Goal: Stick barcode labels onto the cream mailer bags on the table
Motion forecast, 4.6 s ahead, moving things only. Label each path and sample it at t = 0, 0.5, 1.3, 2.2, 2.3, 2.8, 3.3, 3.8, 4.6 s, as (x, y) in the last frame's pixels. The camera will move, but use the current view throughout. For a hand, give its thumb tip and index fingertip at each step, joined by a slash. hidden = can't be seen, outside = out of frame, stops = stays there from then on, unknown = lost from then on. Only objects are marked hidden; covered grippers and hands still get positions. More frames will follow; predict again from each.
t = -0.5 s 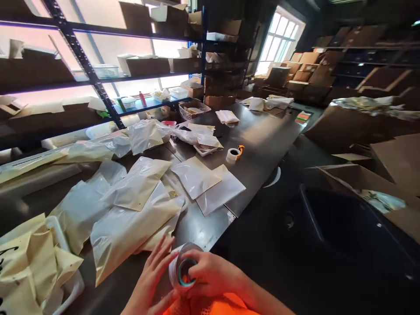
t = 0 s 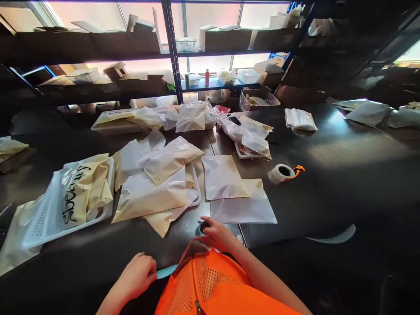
roll of barcode labels: (201, 231) (198, 228) (193, 219) (205, 215) (210, 220) (217, 204) (214, 209) stops
single barcode label: hidden hidden hidden hidden hidden (239, 210) hidden hidden (257, 179)
left hand: (154, 273)/(153, 280) (178, 274)/(178, 261) (166, 255)/(170, 254) (202, 235)/(203, 224) (210, 233)/(218, 216) (236, 214)/(235, 220) (229, 218)/(221, 226) (233, 214)/(225, 220) (229, 210)/(222, 218)
right hand: (204, 238)/(207, 240) (204, 230)/(200, 231) (203, 220)/(201, 215) (207, 233)/(212, 227) (212, 228)/(216, 226) (241, 217)/(242, 215) (247, 163)/(245, 166) (231, 178)/(218, 162) (258, 177)/(256, 182)

